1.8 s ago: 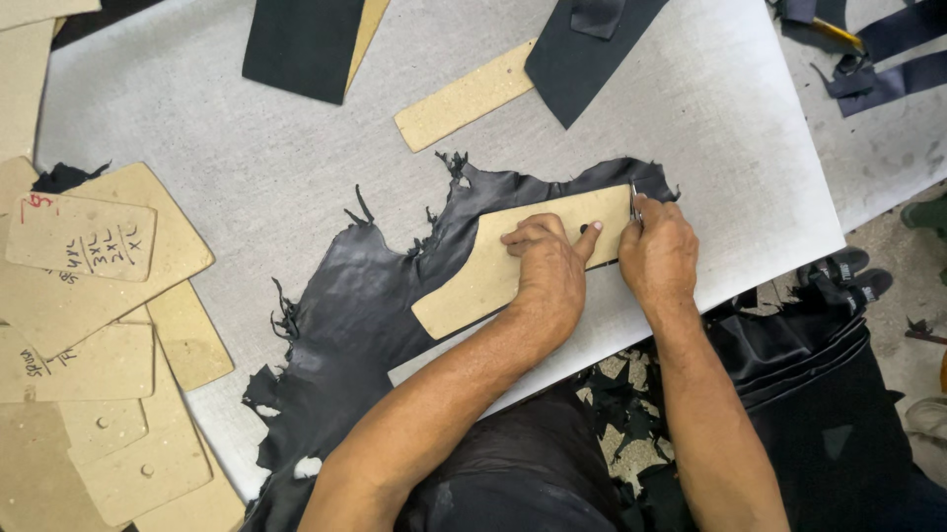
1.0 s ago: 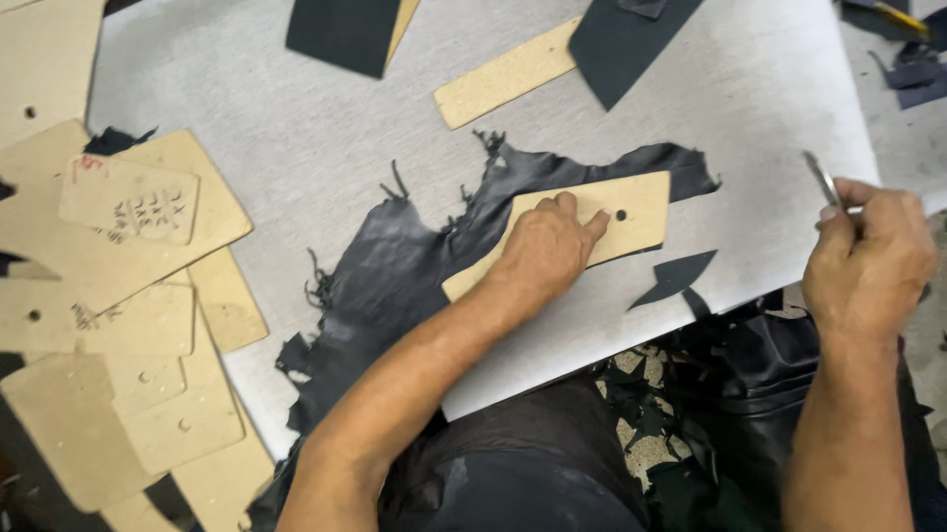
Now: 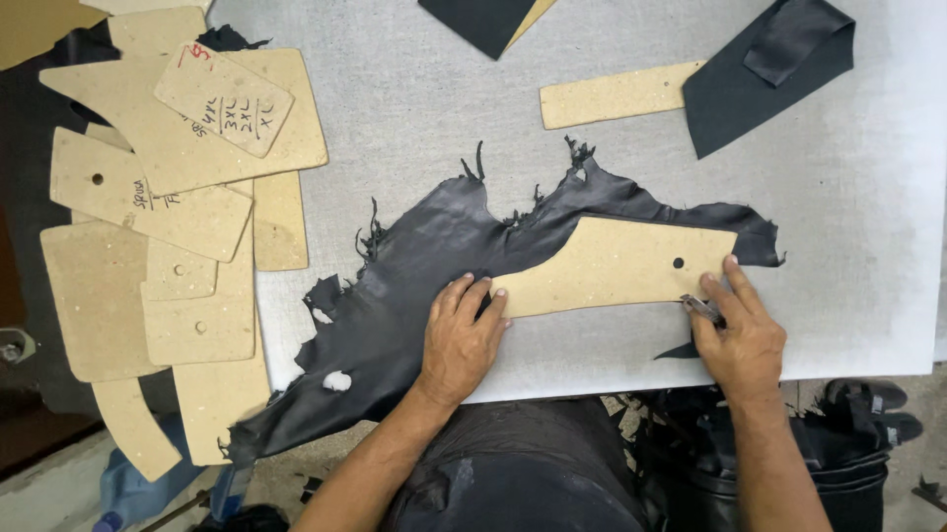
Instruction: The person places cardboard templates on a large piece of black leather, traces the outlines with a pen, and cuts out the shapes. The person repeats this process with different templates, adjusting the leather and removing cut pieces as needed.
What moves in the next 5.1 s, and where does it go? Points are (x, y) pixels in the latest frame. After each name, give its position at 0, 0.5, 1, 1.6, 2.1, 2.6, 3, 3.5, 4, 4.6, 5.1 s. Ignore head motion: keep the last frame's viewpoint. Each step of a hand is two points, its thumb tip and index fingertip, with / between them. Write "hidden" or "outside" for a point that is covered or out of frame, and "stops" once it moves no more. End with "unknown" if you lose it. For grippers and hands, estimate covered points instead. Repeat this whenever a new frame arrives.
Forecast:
metal cutting knife: (701, 307) (688, 312) (564, 314) (554, 318) (714, 278) (496, 299) (493, 262) (511, 229) (761, 309) (707, 336) (749, 244)
curved cardboard template: (621, 266) (618, 258) (620, 262) (622, 269) (617, 265) (611, 285) (597, 273) (590, 276) (613, 275) stops
ragged black leather hide: (407, 288) (409, 292) (394, 283) (411, 270) (406, 295) (406, 295) (406, 295) (406, 295) (411, 309) stops
left hand: (510, 320)/(502, 289) (492, 309)/(488, 283) (522, 270)/(529, 256) (507, 287)/(568, 271) (522, 306)/(563, 256) (616, 347)/(569, 280) (614, 354)/(574, 281) (614, 351)/(577, 284) (502, 336)/(500, 296) (505, 324)/(499, 303) (563, 337)/(558, 314)
right hand: (694, 306)/(707, 276) (682, 306)/(695, 274) (602, 322)/(581, 308) (593, 333)/(567, 312) (743, 290)/(724, 271) (529, 278)/(501, 281) (519, 240)/(487, 243) (551, 211)/(517, 215) (747, 300)/(749, 278) (713, 330)/(709, 300) (751, 253)/(743, 217)

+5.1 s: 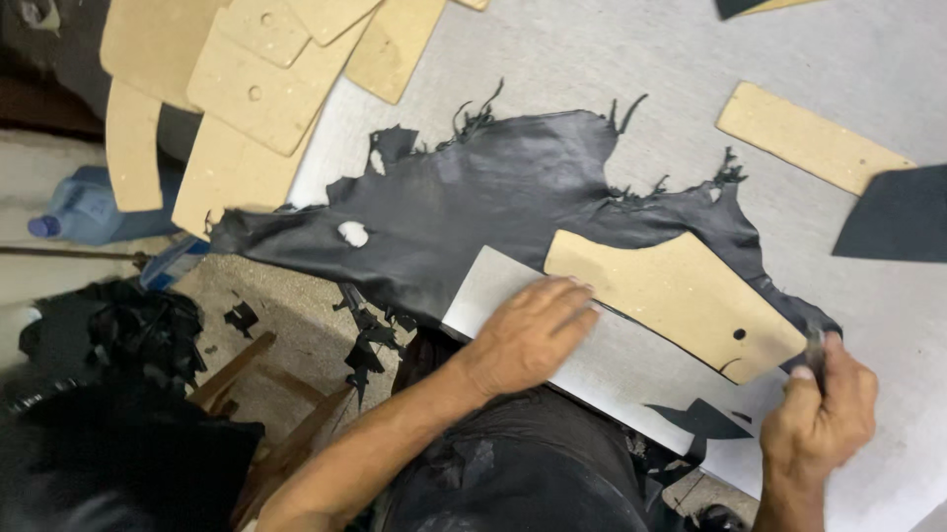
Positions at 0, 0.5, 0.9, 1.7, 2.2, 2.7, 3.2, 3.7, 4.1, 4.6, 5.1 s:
metal cutting knife: (815, 359) (577, 233) (640, 259) (645, 313) (571, 261) (702, 331) (788, 431) outside (778, 432) (775, 411) (779, 414)
curved cardboard template: (681, 299) (706, 295) (646, 293) (684, 298) (684, 298) (684, 298) (696, 306) outside outside stops
ragged black leather hide: (473, 199) (473, 199) (473, 199) (407, 223) (462, 240) (500, 218) (510, 209) stops
matte black leather panel: (895, 217) (895, 217) (895, 217) (895, 217) (895, 217) (895, 217) (895, 217) outside outside (945, 184) (557, 258)
left hand: (589, 325)/(601, 303) (611, 380)/(622, 303) (610, 375)/(625, 307) (544, 160)/(517, 135) (549, 159)/(520, 148) (546, 168)/(545, 136) (572, 277)/(594, 265) (809, 231)/(875, 202) (853, 127)/(855, 120) (885, 164)/(894, 163) (630, 377)/(659, 302)
right hand: (810, 368)/(832, 333) (610, 256)/(590, 226) (687, 290)/(659, 253) (641, 340)/(650, 325) (564, 285)/(582, 259) (694, 349)/(721, 337) (734, 355)/(718, 366) outside/(931, 511) (784, 424)/(789, 424) (785, 411)/(782, 417) (789, 416)/(784, 421)

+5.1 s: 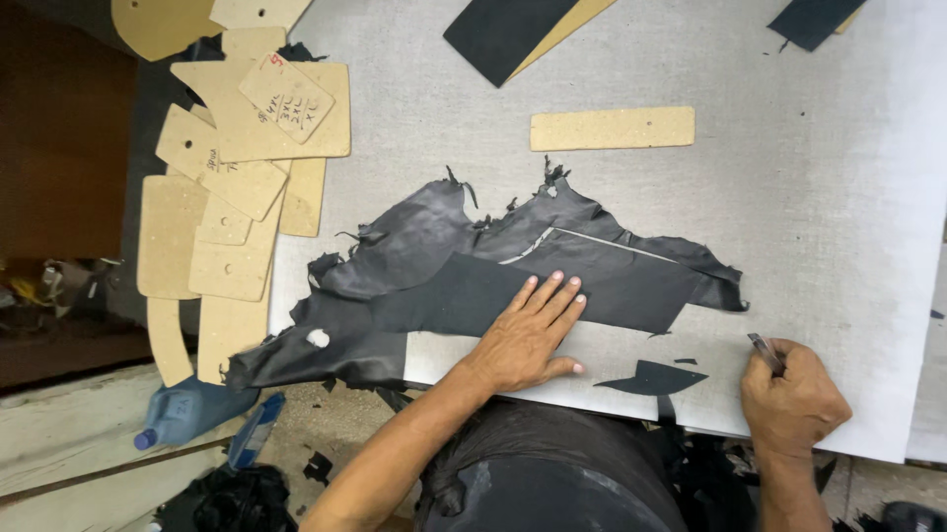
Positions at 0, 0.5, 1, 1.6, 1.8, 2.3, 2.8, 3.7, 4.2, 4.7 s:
metal cutting knife: (765, 352) (693, 278) (682, 308) (671, 14) outside outside outside outside (894, 320) (744, 335)
curved cardboard template: (940, 214) (940, 214) hidden hidden hidden hidden hidden outside hidden hidden
ragged black leather hide: (377, 273) (377, 273) (377, 273) (377, 273) (377, 273) (377, 273) (377, 273) (377, 273) (397, 275) (396, 285)
matte black leather panel: (473, 296) (557, 280) (584, 298) (600, 109) (576, 69) (614, 47) hidden hidden hidden hidden
glossy black leather panel: (621, 284) hidden hidden (527, 63) (520, 22) hidden hidden hidden hidden hidden
left hand: (588, 370)/(583, 296) (633, 329)/(665, 242) (508, 298)/(502, 274) (496, 151)/(475, 112) (554, 123)/(484, 42) (529, 98)/(541, 101) outside (586, 287)/(594, 269) (614, 309)/(602, 256) (584, 425)/(607, 395)
right hand: (773, 350)/(773, 356) (677, 288)/(697, 277) (663, 327)/(692, 336) (649, 35)/(651, 21) (628, 7)/outside unknown

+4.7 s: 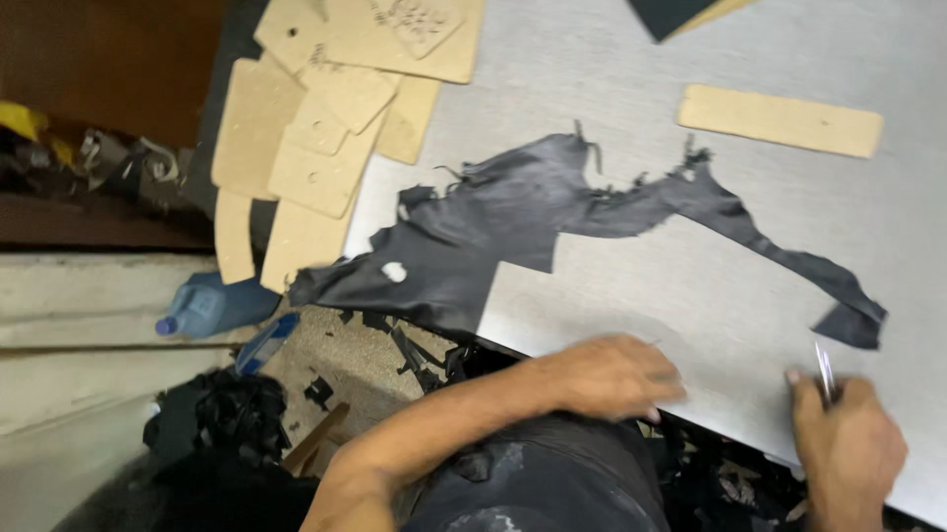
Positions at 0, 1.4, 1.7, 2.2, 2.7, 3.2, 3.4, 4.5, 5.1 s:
metal cutting knife: (824, 372) hidden hidden outside outside outside hidden hidden (874, 312)
large black leather hide: hidden (502, 447) (639, 226) (654, 250) (646, 252) (626, 237) (661, 252) (675, 324) (588, 307)
right hand: (788, 381)/(822, 408) outside outside outside outside outside outside outside (837, 311)/(868, 316)

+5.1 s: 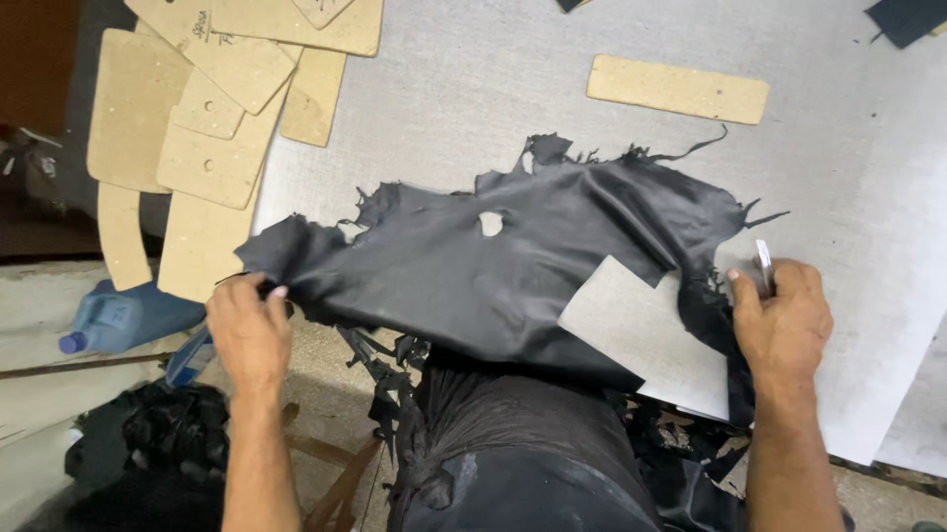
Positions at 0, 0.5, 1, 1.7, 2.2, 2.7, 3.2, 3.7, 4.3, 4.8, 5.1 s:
metal cutting knife: (765, 266) (712, 226) (761, 195) hidden hidden (692, 358) (756, 374) (835, 346) (557, 184) (704, 199) (773, 223)
large black leather hide: (511, 281) (458, 261) (451, 253) (454, 236) (480, 266) (480, 266) (480, 266) (479, 268) (458, 241) stops
tapered rectangular cardboard template: (215, 33) (215, 33) (215, 33) (215, 33) (201, 7) outside (630, 206) (622, 215) (679, 216) (626, 228) (615, 223)
left hand: (287, 288)/(267, 277) (604, 263)/(594, 180) (603, 269)/(602, 188) (620, 277)/(654, 220) (221, 26)/(167, 25) (120, 1)/outside (640, 281)/(646, 226) (640, 312)/(636, 243) (627, 313)/(614, 238) (618, 309)/(611, 243) (661, 270)/(665, 230)
right hand: (735, 268)/(761, 270) (703, 229)/(720, 241) (726, 199)/(756, 215) unknown

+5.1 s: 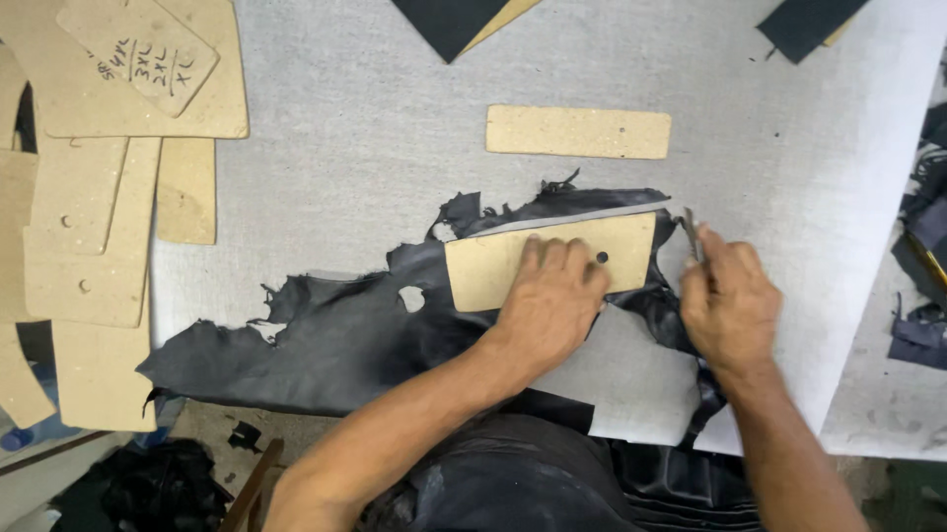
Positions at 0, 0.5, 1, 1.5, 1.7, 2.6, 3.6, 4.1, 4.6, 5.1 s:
metal cutting knife: (694, 239) (648, 305) (498, 304) (477, 316) (489, 341) (675, 277) (728, 334) (755, 287) (571, 328) hidden
large black leather hide: (377, 347) (377, 347) (377, 347) (377, 347) (377, 347) (377, 347) (485, 374) (391, 370) (389, 339) (364, 347)
tapered rectangular cardboard template: (540, 262) (531, 255) (592, 255) (605, 256) (610, 253) (557, 248) hidden hidden outside outside
ragged leather offcut: hidden hidden hidden hidden hidden hidden hidden hidden (718, 336) (778, 473)
left hand: (591, 307)/(590, 263) (584, 283)/(636, 237) (571, 237)/(565, 231) (553, 230)/(587, 237) (525, 258)/(590, 237) (504, 271)/(557, 228) (571, 264)/(581, 233) (317, 343)/(300, 314) (285, 335)/(270, 315) (296, 341)/(283, 321)
right hand: (699, 257)/(698, 229) (648, 317)/(654, 289) (504, 320)/(509, 294) (478, 322)/(478, 300) (492, 358)/(490, 334) (718, 291)/(690, 269) (698, 335)/(709, 321) (732, 315)/(762, 297) (591, 361)/(579, 332) (837, 504)/(819, 488)

